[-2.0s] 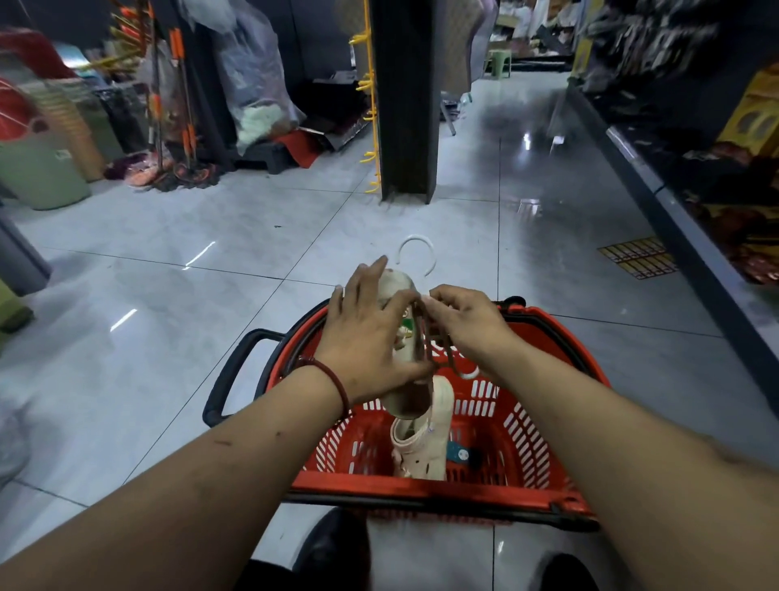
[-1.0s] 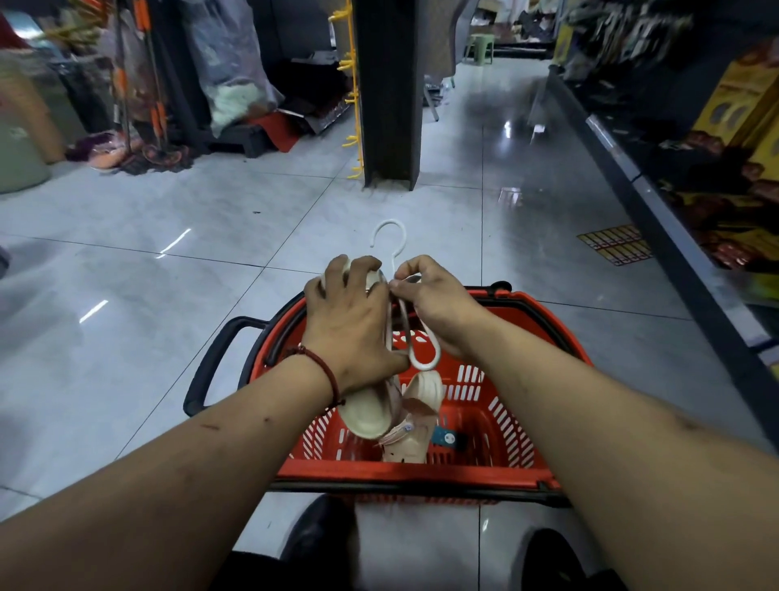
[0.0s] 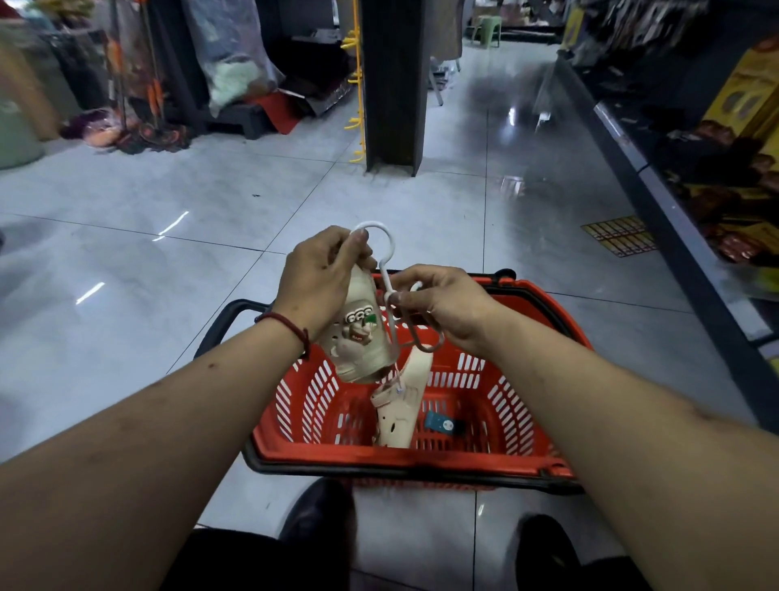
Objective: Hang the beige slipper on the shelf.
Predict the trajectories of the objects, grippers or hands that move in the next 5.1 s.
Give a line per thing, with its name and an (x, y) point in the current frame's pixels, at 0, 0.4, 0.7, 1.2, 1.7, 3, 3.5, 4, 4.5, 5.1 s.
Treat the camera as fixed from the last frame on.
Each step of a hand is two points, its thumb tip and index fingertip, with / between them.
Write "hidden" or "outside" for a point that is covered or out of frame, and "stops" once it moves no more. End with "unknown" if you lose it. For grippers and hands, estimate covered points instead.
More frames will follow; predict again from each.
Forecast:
beige clog slipper with charms: (357, 327) (326, 350) (326, 356) (325, 364) (322, 377) (312, 366) (347, 384) (331, 377) (332, 365) (333, 363)
beige clog slipper with charms: (402, 402) (402, 402) (389, 383) (378, 402) (375, 407) (393, 383) (449, 339) (432, 312) (442, 311) (438, 347)
white plastic slipper hanger: (392, 299) (368, 327) (363, 330) (363, 339) (359, 345) (347, 332) (394, 335) (378, 328) (376, 321) (386, 337)
left hand: (362, 232)/(366, 258) (356, 259)/(344, 290) (349, 268)/(338, 296) (351, 278)/(337, 306) (345, 279)/(333, 307) (322, 263)/(314, 299) (352, 229)/(348, 287) (339, 230)/(336, 288) (340, 223)/(336, 282) (385, 249)/(364, 291)
right hand: (391, 302)/(388, 294) (450, 347)/(423, 337) (420, 368)/(407, 340) (393, 365)/(405, 393) (390, 415)/(386, 403) (431, 369)/(409, 353) (492, 316)/(473, 269) (479, 343)/(473, 266) (467, 383)/(461, 303) (479, 366)/(469, 323)

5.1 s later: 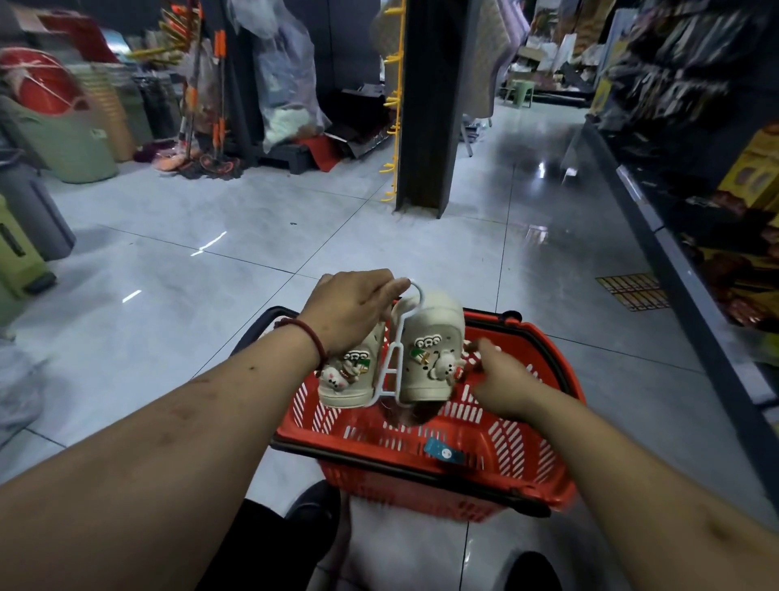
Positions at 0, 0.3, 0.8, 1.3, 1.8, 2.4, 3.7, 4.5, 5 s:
beige clog slipper with charms: (351, 363) (357, 368) (400, 372) (462, 364) (729, 422) outside hidden hidden hidden
beige clog slipper with charms: (432, 351) (428, 367) (474, 379) (589, 396) outside hidden hidden hidden hidden
white plastic slipper hanger: (396, 347) (401, 351) (437, 328) (557, 270) outside hidden hidden hidden hidden
left hand: (402, 276)/(381, 308) (422, 292)/(392, 317) (434, 303)/(422, 309) (572, 249)/(540, 259) outside unknown
right hand: (474, 386)/(469, 348) (424, 322)/(425, 309) (446, 305)/(452, 307) (587, 258)/(603, 294) outside unknown

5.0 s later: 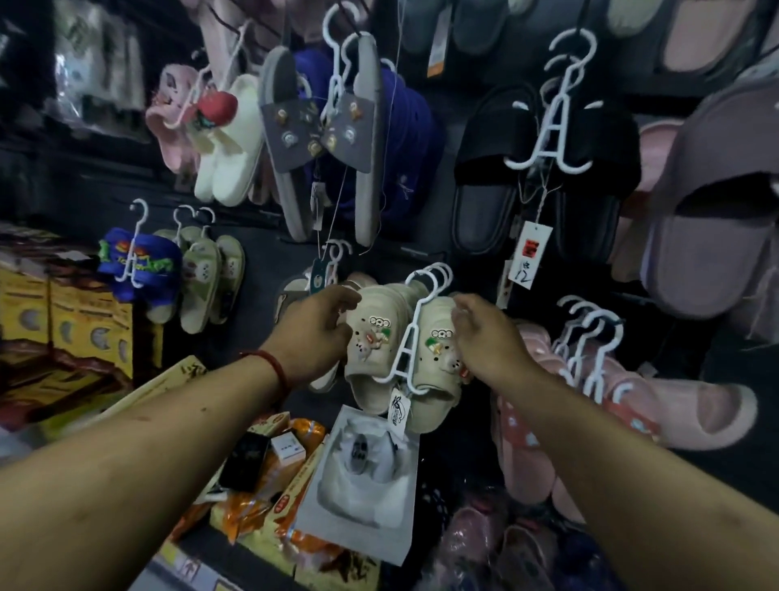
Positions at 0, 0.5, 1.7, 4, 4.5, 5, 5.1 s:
beige clog slipper with charms: (375, 341) (383, 353) (389, 359) (366, 331) stops
beige clog slipper with charms: (438, 359) (438, 347) (423, 340) (454, 316) stops
left hand: (346, 320)/(360, 299) (388, 269)/(400, 263) (410, 270)/(419, 270) (565, 312)/(574, 315) (565, 313)/(577, 299) (573, 301)/(580, 319) (583, 305)/(580, 328)
right hand: (456, 311)/(452, 301) (447, 281)/(436, 278) (430, 273)/(421, 268) unknown

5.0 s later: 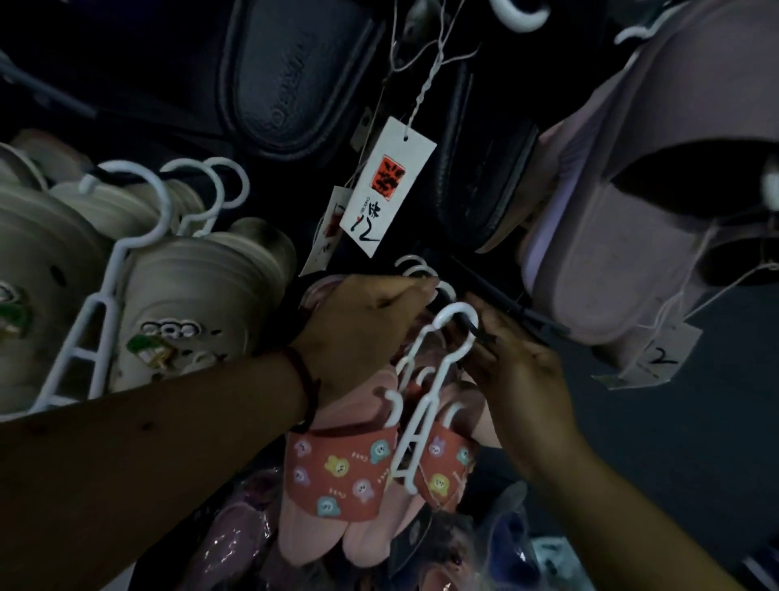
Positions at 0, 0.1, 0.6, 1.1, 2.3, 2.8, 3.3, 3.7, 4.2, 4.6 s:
left hand: (430, 284)/(430, 309) (444, 297)/(427, 323) (425, 338)/(416, 319) (523, 402)/(493, 281) outside outside outside outside outside outside
right hand: (479, 317)/(459, 313) (482, 324)/(459, 318) (491, 355)/(471, 341) (579, 427)/(566, 297) outside outside outside outside outside outside

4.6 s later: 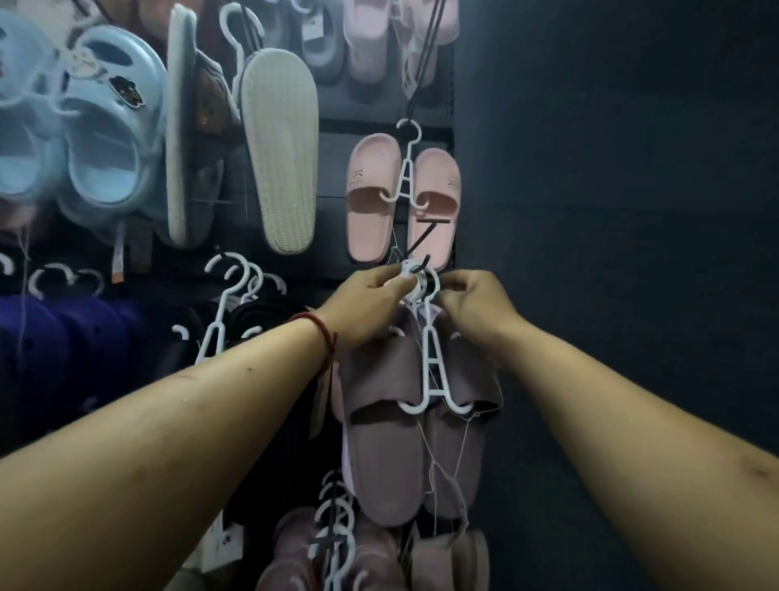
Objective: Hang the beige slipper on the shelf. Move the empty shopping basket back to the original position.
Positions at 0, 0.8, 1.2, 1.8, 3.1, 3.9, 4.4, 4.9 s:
left hand: (412, 280)/(412, 271) (399, 318)/(397, 284) (352, 387)/(337, 329) outside unknown
right hand: (437, 296)/(420, 289) (426, 301)/(427, 283) (373, 370)/(392, 313) outside unknown

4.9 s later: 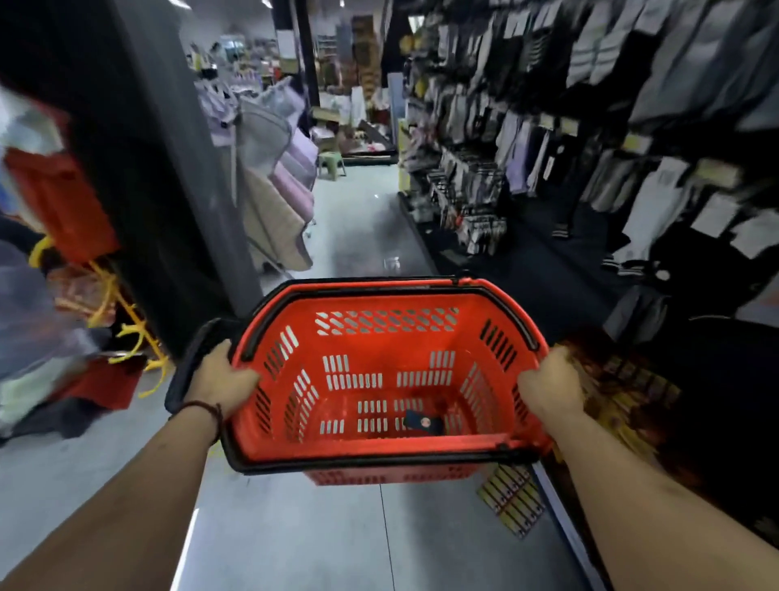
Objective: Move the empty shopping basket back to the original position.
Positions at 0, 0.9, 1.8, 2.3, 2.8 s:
red shopping basket: (387, 380) (367, 187) (360, 141) (356, 130) (355, 136)
left hand: (264, 371)/(258, 359) (316, 184)/(318, 183) (329, 139)/(330, 137) (333, 124)/(330, 128) (335, 136)/(333, 138)
right hand: (532, 377)/(549, 366) (421, 180)/(429, 179) (392, 136)/(399, 135) (383, 129)/(388, 131) (373, 131)/(380, 132)

